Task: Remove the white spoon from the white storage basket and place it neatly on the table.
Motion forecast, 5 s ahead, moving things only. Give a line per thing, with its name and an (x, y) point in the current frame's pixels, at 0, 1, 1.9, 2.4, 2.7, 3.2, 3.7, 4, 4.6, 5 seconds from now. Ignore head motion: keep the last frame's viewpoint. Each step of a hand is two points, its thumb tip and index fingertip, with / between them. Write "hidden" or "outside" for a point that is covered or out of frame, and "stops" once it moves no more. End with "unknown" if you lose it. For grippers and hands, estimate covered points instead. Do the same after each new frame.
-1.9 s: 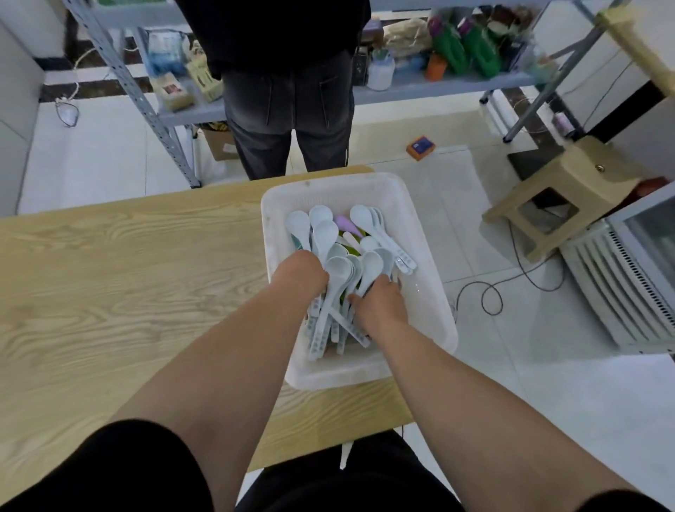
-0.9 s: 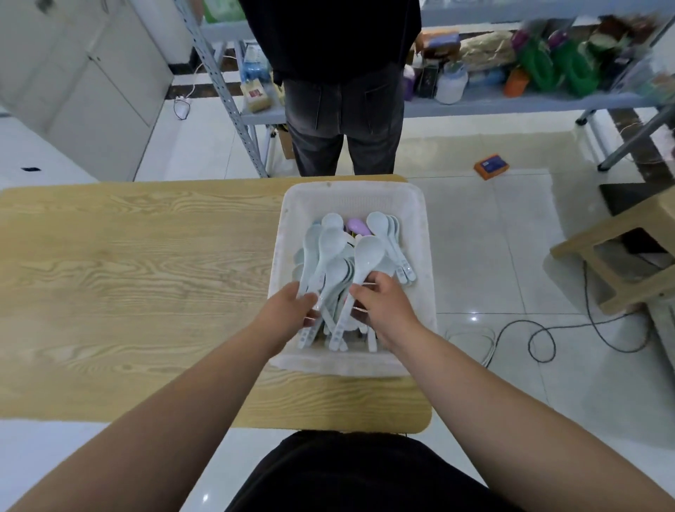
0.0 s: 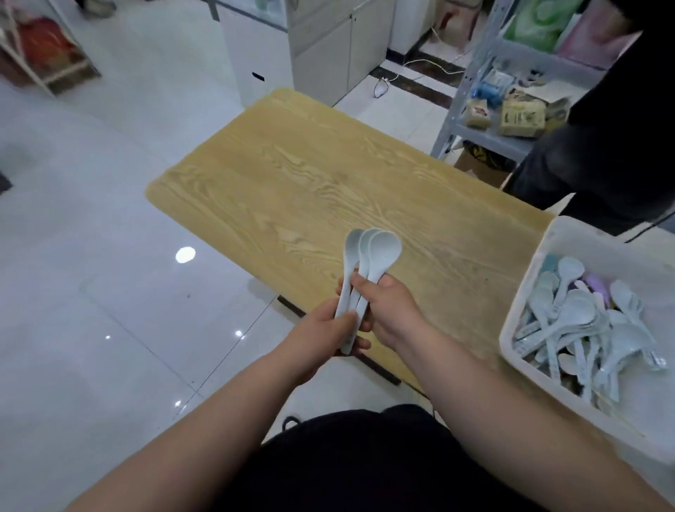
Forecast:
bunch of white spoons: (364, 272) (242, 190) (228, 178) stops
left hand: (353, 315)/(366, 307) (223, 204)/(233, 199) (198, 174)/(210, 171) (215, 203)/(230, 198) (293, 272)/(310, 268) (404, 334)/(420, 336) (526, 357)/(541, 357) (556, 369)/(570, 365) (541, 333)/(540, 317) (539, 328)/(541, 329)
right hand: (351, 277)/(343, 283) (236, 190)/(235, 189) (223, 174)/(245, 166) (246, 216)/(249, 210) (312, 297)/(318, 290) (440, 368)/(440, 360) (548, 394)/(542, 383) (600, 385)/(591, 377) (576, 363)/(579, 354) (572, 363)/(580, 363)

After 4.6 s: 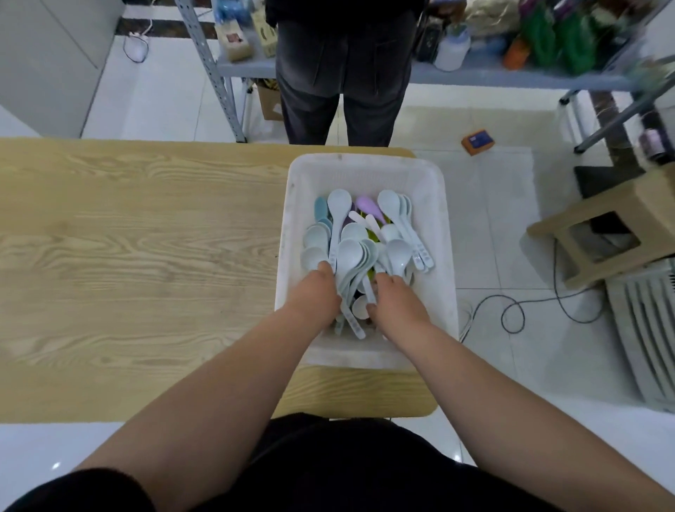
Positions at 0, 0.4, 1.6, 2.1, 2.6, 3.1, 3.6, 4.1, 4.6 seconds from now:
bunch of white spoons: hidden (339, 264) (363, 280) (303, 341) (65, 440) outside outside outside outside
left hand: (331, 294)/(325, 277) (323, 293)/(327, 292) (372, 298)/(369, 295) (320, 366)/(322, 350) (66, 481)/(69, 458) outside outside outside outside
right hand: (372, 303)/(376, 289) (368, 306)/(377, 299) (424, 314)/(416, 321) (322, 398)/(325, 396) (96, 509)/(91, 505) outside outside outside outside

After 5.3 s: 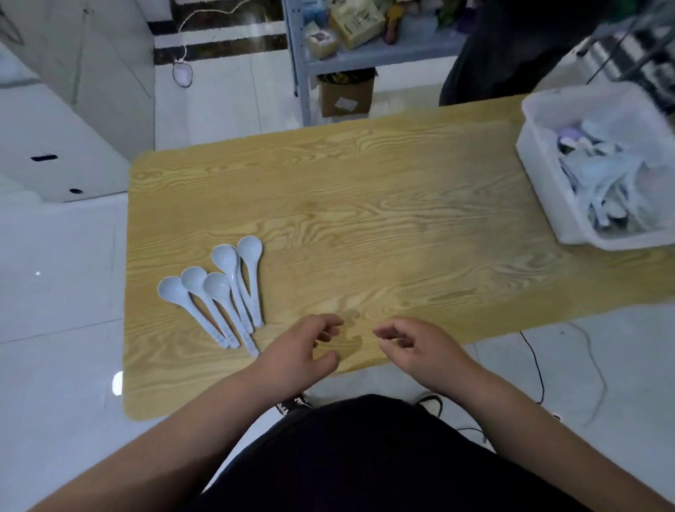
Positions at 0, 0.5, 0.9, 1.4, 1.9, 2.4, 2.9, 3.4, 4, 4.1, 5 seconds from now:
bunch of white spoons: hidden hidden hidden hidden hidden hidden hidden (631, 143) (666, 126) (670, 121) (667, 158)
left hand: (336, 353)/(340, 319) (566, 340)/(581, 317) (646, 311)/(655, 293) outside (669, 232)/(665, 220) (598, 175)/(579, 163) (578, 179)/(566, 175) (611, 192)/(603, 179) (640, 173)/(627, 174) (650, 171)/(634, 170) (653, 190)/(645, 181)
right hand: (380, 344)/(370, 333) (610, 355)/(595, 340) outside outside outside/(672, 213) (662, 152)/(644, 142) (642, 151)/(624, 146) (650, 159)/(643, 155) outside outside outside

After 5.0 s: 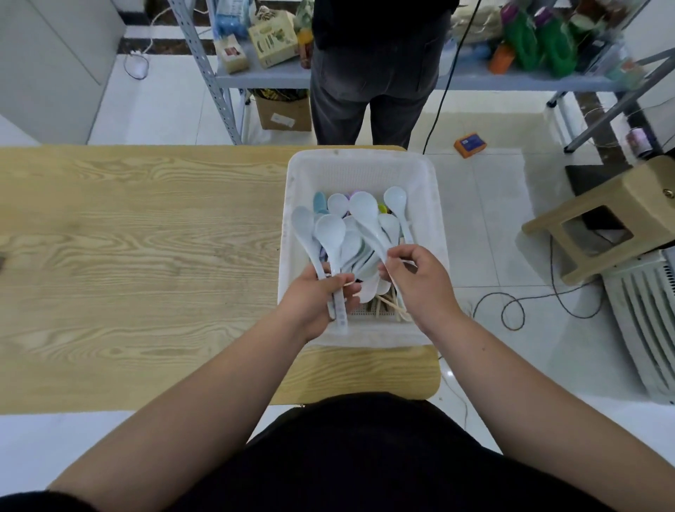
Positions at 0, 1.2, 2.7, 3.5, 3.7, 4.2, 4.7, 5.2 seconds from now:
bunch of white spoons: (337, 249) (19, 462) outside outside outside outside outside hidden
left hand: (345, 280)/(344, 268) (26, 511)/(21, 474) outside outside outside outside (122, 422)/(145, 396) (257, 344)/(273, 325)
right hand: (390, 257)/(388, 253) outside/(12, 490) outside outside outside outside/(16, 418) (158, 425)/(170, 397) (283, 382)/(288, 360)

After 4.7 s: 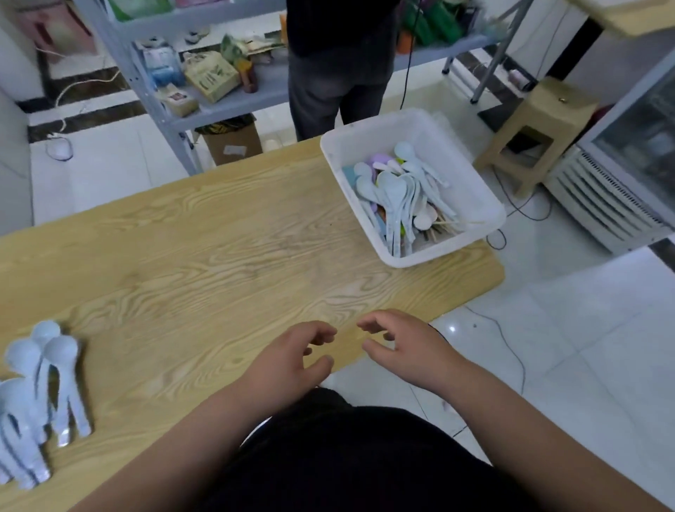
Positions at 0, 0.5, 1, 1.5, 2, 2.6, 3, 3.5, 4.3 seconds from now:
bunch of white spoons: hidden hidden hidden hidden (385, 176) (419, 182) (390, 194) (380, 200) (427, 163)
left hand: (327, 358)/(335, 331) (390, 267)/(394, 249) (431, 236)/(423, 220) (392, 196)/(376, 189) (390, 201)/(391, 201) (439, 208)/(436, 203) (408, 209)/(410, 208) (390, 217)/(390, 209) (422, 189)/(425, 181)
right hand: (363, 340)/(355, 323) (427, 283)/(417, 271) (444, 202)/(434, 201) (438, 182)/(423, 165) (450, 175)/(440, 166) (453, 202)/(439, 190) (425, 195)/(420, 193) (401, 186)/(398, 182) (442, 141)/(437, 140)

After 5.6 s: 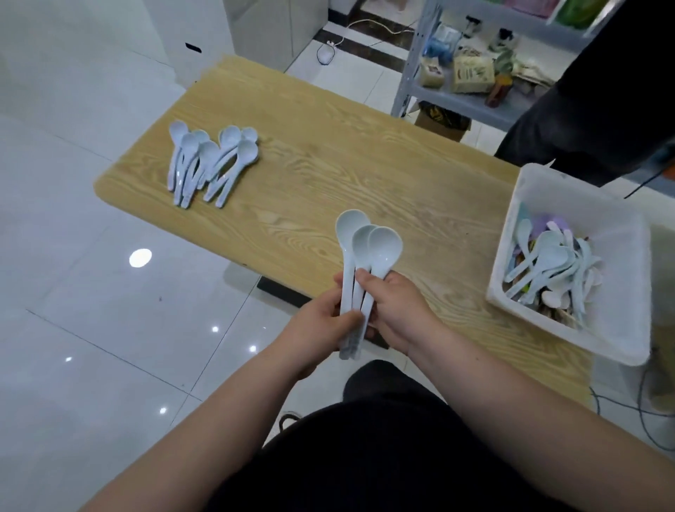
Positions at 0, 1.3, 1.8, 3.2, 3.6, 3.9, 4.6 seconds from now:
bunch of white spoons: (363, 266) (255, 171) (242, 165) (250, 160) stops
left hand: (358, 311)/(371, 297) (167, 161)/(174, 152) (179, 169)/(187, 153) (340, 287)/(362, 277) (425, 298)/(448, 292) (501, 283)/(521, 276) (564, 300)/(569, 289)
right hand: (359, 270)/(340, 277) (246, 174)/(248, 174) (236, 176)/(254, 167) (367, 331)/(370, 316) (473, 328)/(472, 316) (521, 325)/(517, 313) (589, 285)/(577, 278)

